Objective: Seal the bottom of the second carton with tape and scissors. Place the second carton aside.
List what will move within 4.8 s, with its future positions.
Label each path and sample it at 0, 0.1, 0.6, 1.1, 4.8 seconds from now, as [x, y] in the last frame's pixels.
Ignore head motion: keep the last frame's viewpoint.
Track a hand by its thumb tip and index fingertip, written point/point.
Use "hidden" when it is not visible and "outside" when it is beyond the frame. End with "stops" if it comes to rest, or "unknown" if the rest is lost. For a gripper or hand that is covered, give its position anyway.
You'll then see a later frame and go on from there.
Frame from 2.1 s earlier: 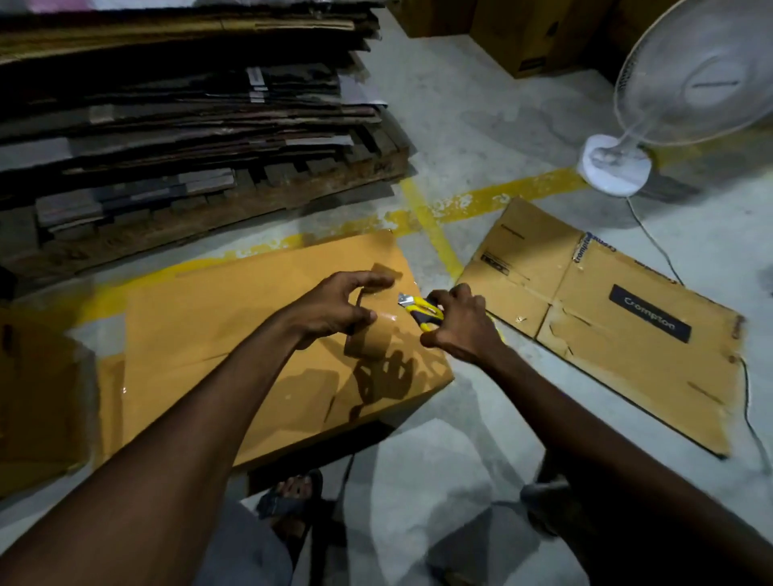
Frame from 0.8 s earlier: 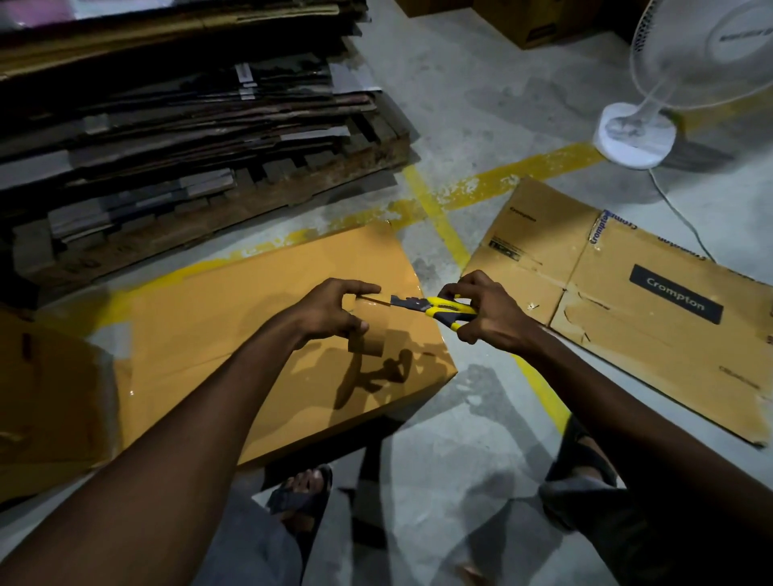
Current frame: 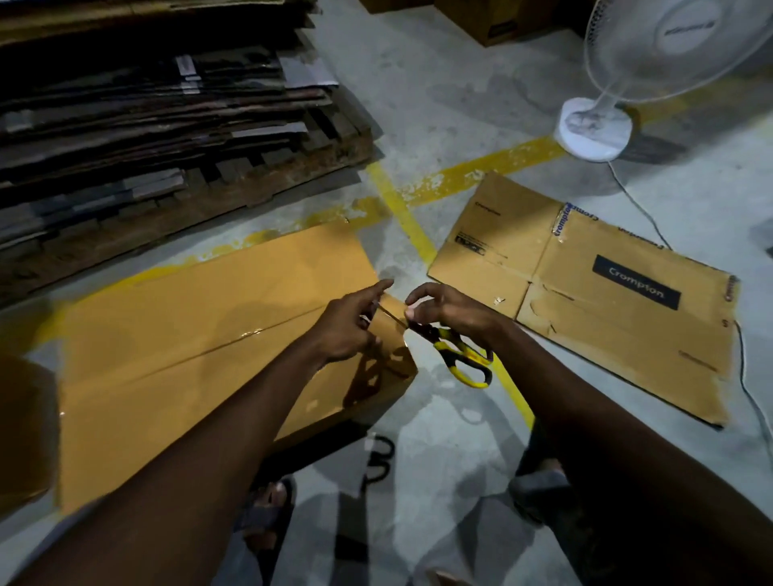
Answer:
brown packing tape roll: [386, 329] [406, 331] [452, 332] [454, 332] [425, 353]
yellow and black scissors: [457, 352] [476, 363] [488, 372] [488, 376] hidden
large yellow-brown carton: [223, 362] [223, 362] [223, 362] [223, 362] [250, 322]
left hand: [375, 343]/[391, 282] [401, 346]/[410, 285] [406, 326]/[400, 289] [392, 319]/[386, 289] outside/[31, 396]
right hand: [406, 319]/[408, 308] [426, 328]/[425, 307] [467, 347]/[473, 331] [469, 342]/[474, 328] [437, 272]/[433, 276]

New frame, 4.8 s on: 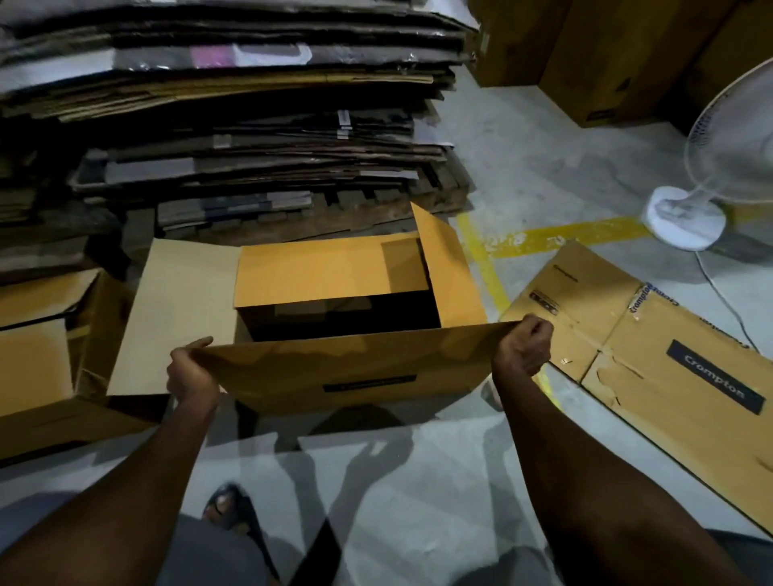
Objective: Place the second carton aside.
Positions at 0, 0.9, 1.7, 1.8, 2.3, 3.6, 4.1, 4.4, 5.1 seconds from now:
large yellow-brown carton: [344, 326] [327, 316] [336, 302] [333, 300] [342, 282] [355, 301] stops
left hand: [185, 349]/[211, 341] [287, 327]/[264, 269] [147, 335]/[124, 329] [154, 317]/[141, 313] [232, 299]/[216, 298] [287, 364]/[300, 319] [296, 345]/[303, 342] [295, 337]/[299, 286] [302, 324]/[289, 306]
right hand: [534, 318]/[525, 320] [334, 302]/[321, 255] [317, 228]/[323, 221] [317, 222]/[325, 211] [321, 184]/[323, 166] [402, 283]/[414, 279] [411, 281]/[421, 273] [409, 281]/[418, 269] [422, 266]/[438, 289]

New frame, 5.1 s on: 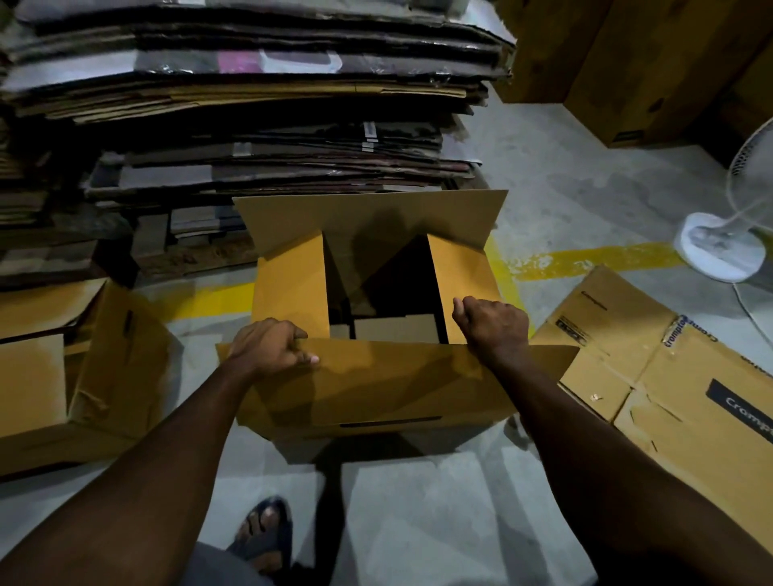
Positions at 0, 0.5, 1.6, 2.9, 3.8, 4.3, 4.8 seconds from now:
large yellow-brown carton: [380, 332] [380, 321] [371, 318] [282, 295] hidden outside hidden
left hand: [320, 353]/[306, 330] [322, 341]/[309, 301] [315, 343]/[292, 307] [210, 285]/[170, 239] unknown
right hand: [458, 297]/[474, 323] [421, 333]/[431, 306] [421, 303]/[424, 297] [426, 268]/[463, 262] outside outside outside

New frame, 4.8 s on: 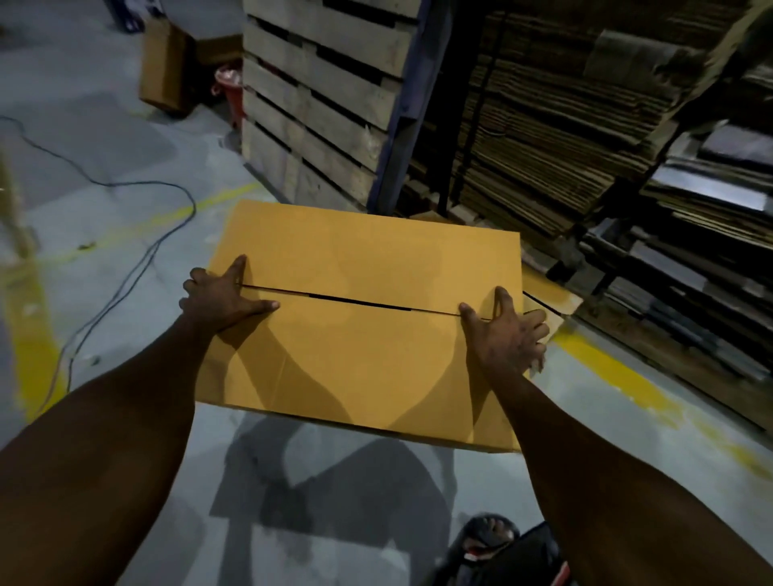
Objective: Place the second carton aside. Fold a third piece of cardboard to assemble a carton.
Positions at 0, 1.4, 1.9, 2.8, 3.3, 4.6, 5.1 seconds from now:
large yellow-brown carton: [368, 320] [343, 344] [606, 418] stops
left hand: [277, 305]/[238, 256] [368, 371]/[365, 334] [486, 342]/[491, 306] outside outside outside outside
right hand: [461, 305]/[498, 295] [429, 394]/[432, 363] [526, 355]/[534, 320] outside outside outside outside

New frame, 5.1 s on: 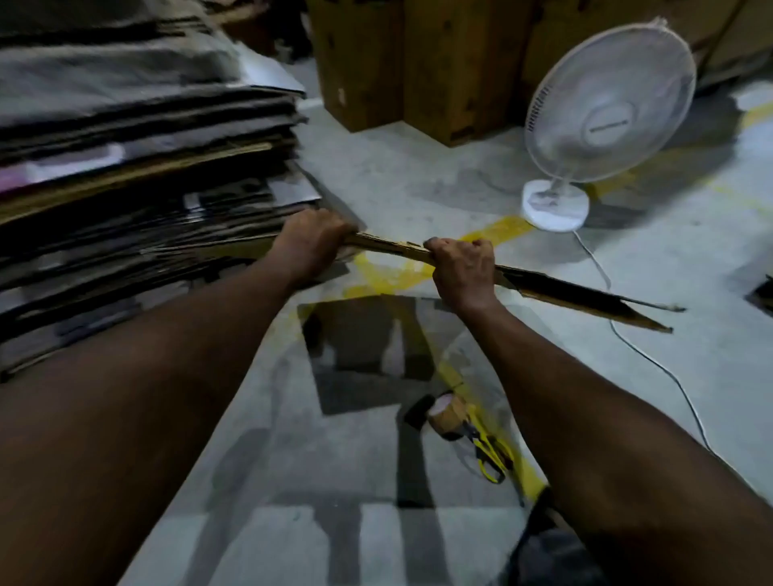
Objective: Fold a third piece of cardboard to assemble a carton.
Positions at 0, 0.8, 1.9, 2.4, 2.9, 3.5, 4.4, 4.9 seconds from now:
worn Crompton cardboard carton: [411, 254] [119, 477] [98, 470] [129, 464] [134, 436] [195, 433] [241, 462] [227, 444]
left hand: [343, 242]/[352, 233] [64, 455]/[82, 439] [84, 429]/[96, 423] [88, 423]/[101, 420] [126, 379]/[131, 371] [102, 369]/[114, 365] [166, 411]/[174, 396] [113, 403]/[122, 390]
right hand: [448, 261]/[431, 251] [241, 376]/[235, 370] [221, 400]/[199, 375] [231, 414]/[210, 392] [219, 393]/[199, 380] [321, 405]/[306, 397] [369, 431]/[356, 427] [365, 425]/[355, 420]

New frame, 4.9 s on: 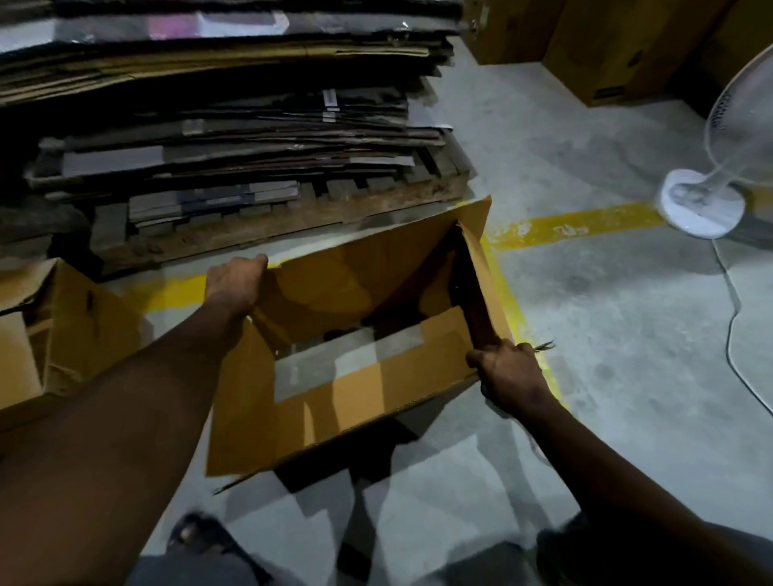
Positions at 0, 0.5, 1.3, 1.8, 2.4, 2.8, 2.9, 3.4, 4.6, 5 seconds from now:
worn Crompton cardboard carton: [362, 350] [351, 350] [378, 361] [375, 348] [380, 356] [375, 350] [377, 350] [359, 339] [380, 356] [387, 353]
left hand: [248, 280]/[256, 270] [227, 283]/[230, 274] [259, 366]/[252, 372] [311, 349]/[279, 344] [292, 433]/[274, 380] [293, 390]/[291, 357] [303, 424]/[313, 378] [310, 458]/[327, 387] [370, 400]/[363, 357] [470, 362]/[464, 325]
right hand: [478, 374]/[467, 366] [478, 401]/[464, 397] [468, 417]/[462, 417] [470, 422]/[465, 420] [454, 412]/[460, 408] [435, 385]/[438, 343] [424, 388]/[430, 341] [365, 268]/[371, 225] [406, 359]/[400, 332] [525, 358]/[524, 344]

